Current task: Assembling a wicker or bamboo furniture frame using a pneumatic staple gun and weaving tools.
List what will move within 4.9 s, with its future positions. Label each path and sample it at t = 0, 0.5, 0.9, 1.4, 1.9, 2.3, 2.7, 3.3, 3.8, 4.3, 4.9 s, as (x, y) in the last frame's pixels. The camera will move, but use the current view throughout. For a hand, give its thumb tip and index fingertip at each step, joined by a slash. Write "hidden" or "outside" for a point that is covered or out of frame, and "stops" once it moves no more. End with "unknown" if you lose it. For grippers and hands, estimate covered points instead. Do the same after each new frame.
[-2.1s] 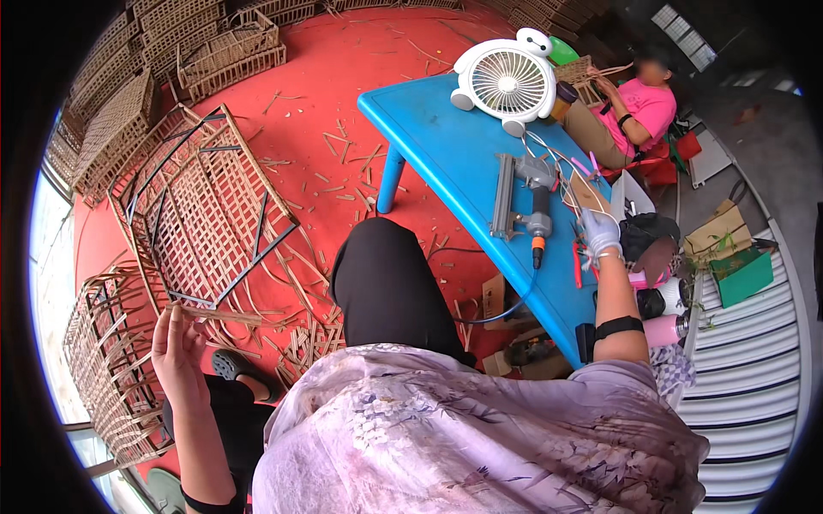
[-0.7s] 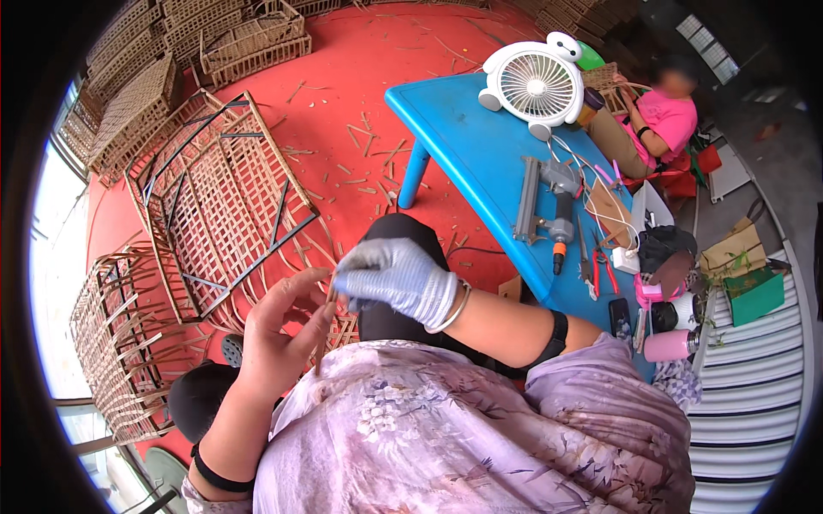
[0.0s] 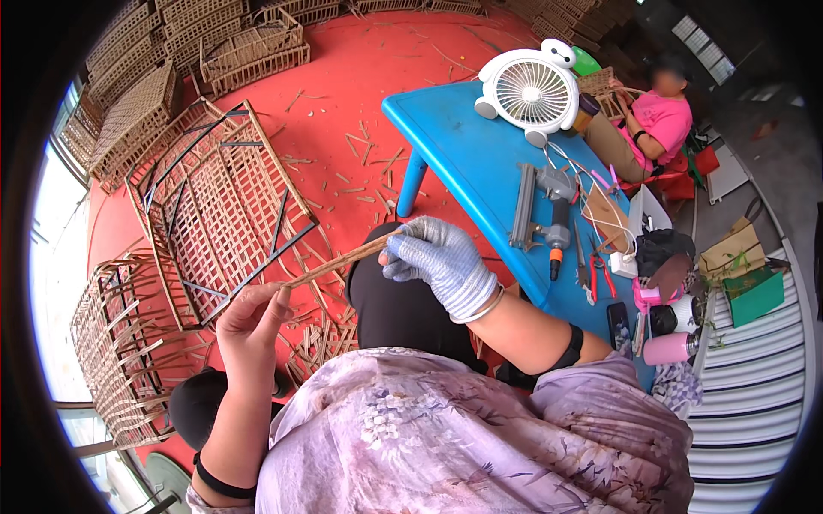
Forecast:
grey pneumatic staple gun: (549, 207) (549, 207) (545, 205) (544, 181) (404, 62) (255, 181) (256, 225) (285, 250) (286, 244) stops
short straight wicker strip: (337, 262) (277, 264) (245, 273) (237, 267) (237, 245) (263, 254) (288, 249) (299, 242) (294, 246) stops
left hand: (284, 296)/(287, 291) (234, 300)/(241, 303) (210, 314)/(216, 316) (195, 300)/(201, 302) (209, 262)/(213, 274) (245, 269)/(249, 271) (276, 262)/(279, 264) (284, 256)/(287, 259) stops
right hand: (398, 238)/(393, 241) (565, 195)/(571, 204) (550, 201)/(547, 214) (532, 176)/(533, 182) (425, 93)/(427, 85) (305, 193)/(313, 184) (303, 233)/(312, 230) (317, 266)/(326, 263) (317, 261)/(325, 257) (308, 258)/(314, 253) (305, 258)/(313, 253)

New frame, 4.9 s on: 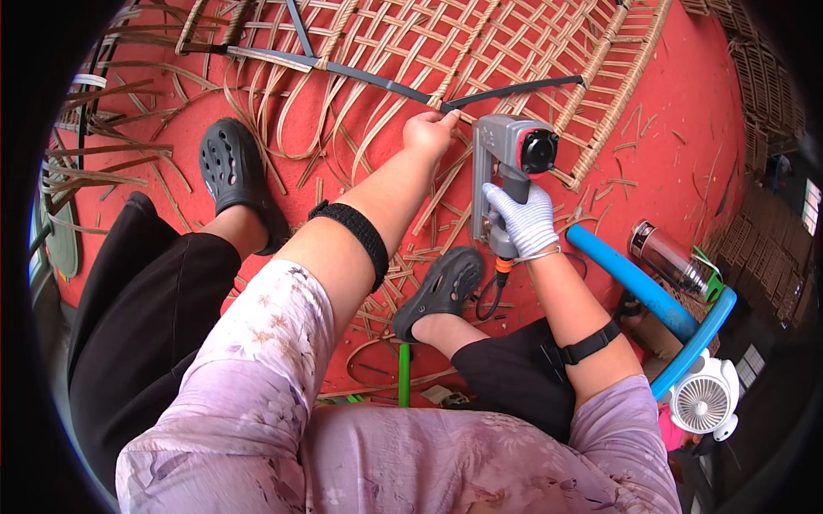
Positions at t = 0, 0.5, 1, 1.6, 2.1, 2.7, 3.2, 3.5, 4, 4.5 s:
grey pneumatic staple gun: (512, 167) (518, 170) (517, 164) (516, 157) (545, 177) (528, 162) (515, 151) (513, 145) stops
short straight wicker strip: (467, 118) (471, 120) (469, 120) (468, 119) (484, 129) (475, 123) hidden hidden hidden hidden
right hand: (486, 189)/(494, 186) (494, 191)/(502, 189) (492, 187)/(503, 191) (495, 183)/(502, 183) (522, 204)/(529, 202) (507, 193)/(516, 188) (501, 181)/(509, 173) (502, 177)/(512, 171) (502, 173)/(515, 169) (502, 173)/(513, 163)

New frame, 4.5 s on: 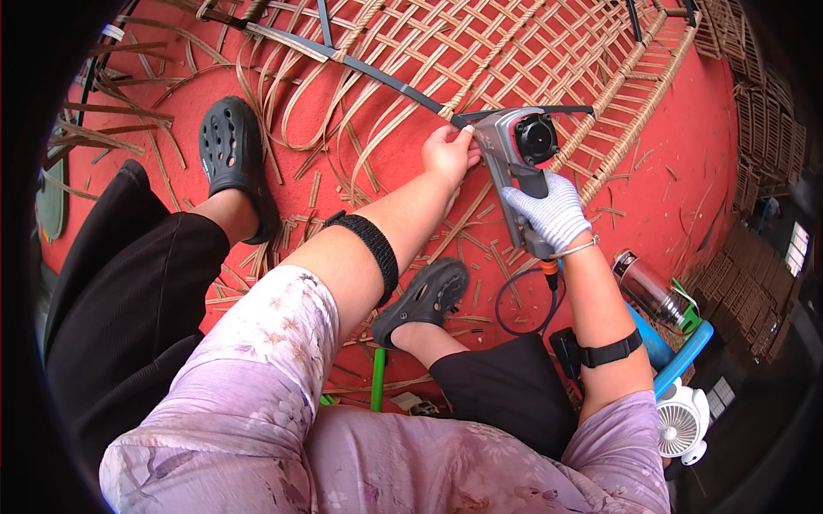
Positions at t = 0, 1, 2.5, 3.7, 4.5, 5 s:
grey pneumatic staple gun: (518, 161) (692, 255) (576, 458) hidden hidden hidden
left hand: (470, 126)/(471, 131) (433, 120)/(436, 138) (168, 503)/(142, 500) (148, 498)/(122, 458) (155, 502)/(121, 461) (157, 506)/(120, 464)
right hand: (504, 191)/(514, 183) (653, 264)/(658, 242) (583, 449)/(587, 451) (503, 162)/(515, 154) (482, 149)/(491, 141) (480, 139)/(482, 136)

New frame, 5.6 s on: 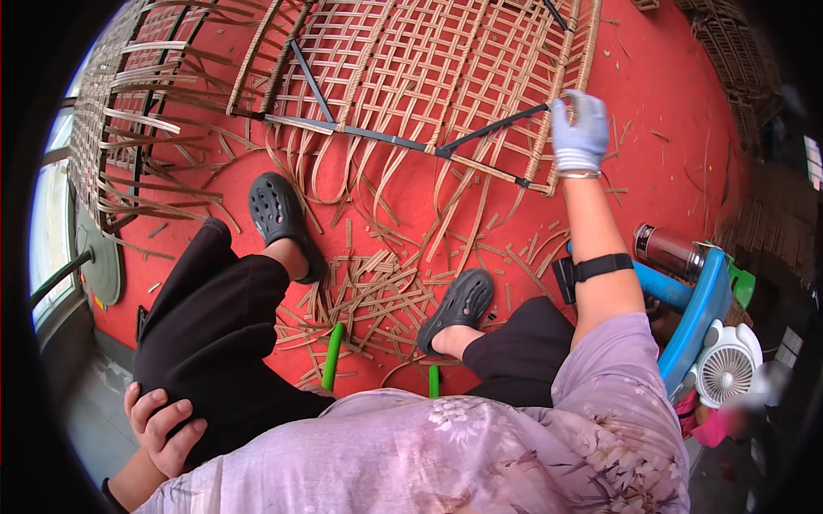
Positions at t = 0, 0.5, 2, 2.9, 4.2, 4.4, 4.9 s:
woven wicker frame with black metal braces: (418, 71) (413, 57) (764, 412) (198, 46) (276, 247) (655, 110) outside
short straight wicker strip: (484, 168) (473, 183) hidden hidden hidden hidden hidden
right hand: (556, 101)/(571, 92) (573, 109)/(567, 118) unknown

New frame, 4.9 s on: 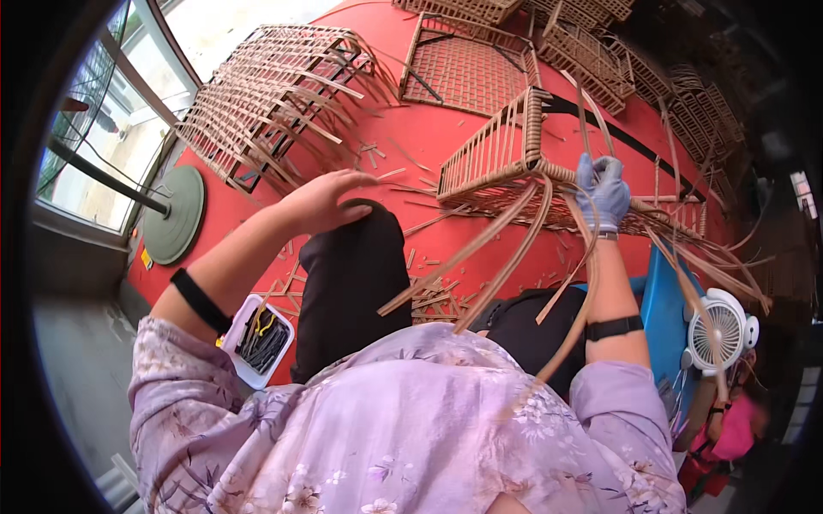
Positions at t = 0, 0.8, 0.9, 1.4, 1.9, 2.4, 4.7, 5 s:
woven wicker frame with black metal braces: (566, 180) (609, 199) (612, 198) (529, 159) (488, 215) (481, 208) (551, 192) (557, 230)
left hand: (366, 208)/(381, 177) (518, 135)/(505, 135) (517, 131)/(507, 131) (392, 67)/(397, 65) (390, 137)/(385, 131) (394, 125)/(387, 134) (369, 296)/(379, 293) (466, 296)/(484, 281)
right hand: (580, 158)/(600, 167) (561, 168)/(590, 158) (563, 171)/(593, 156) (631, 245)/(656, 223) (584, 268)/(594, 251) (576, 255)/(587, 251) (564, 202)/(586, 205) (546, 240)/(567, 237)

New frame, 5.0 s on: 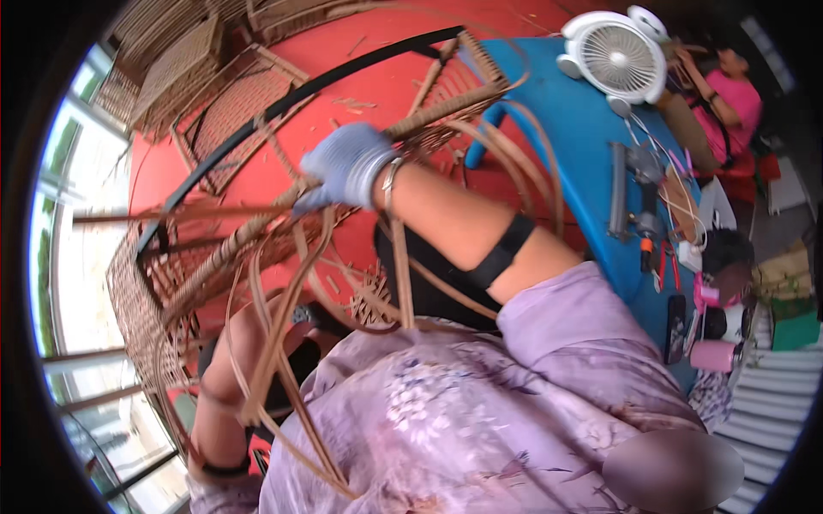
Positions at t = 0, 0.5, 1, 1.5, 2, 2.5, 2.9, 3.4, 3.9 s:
woven wicker frame with black metal braces: (302, 193) (333, 164) (333, 178) (330, 185) (335, 190) (331, 188) (334, 189) (327, 190) (331, 177)
curved tapered wicker strip: hidden hidden hidden hidden hidden hidden (659, 127) (656, 160) (576, 148)
left hand: (294, 330)/(295, 303) (221, 306)/(194, 277) (219, 298)/(194, 265) (215, 307)/(193, 271) (213, 301)/(193, 268) (224, 298)/(202, 266) (225, 297)/(199, 268) (218, 297)/(197, 268) (218, 293)/(202, 264)
right hand: (297, 216)/(324, 179) (323, 240)/(325, 210) (558, 177)/(550, 180) (483, 220)/(480, 228) (516, 163)/(513, 163) (623, 130)/(624, 133) (656, 121)/(653, 129) (678, 141)/(667, 135) (486, 195)/(484, 190)

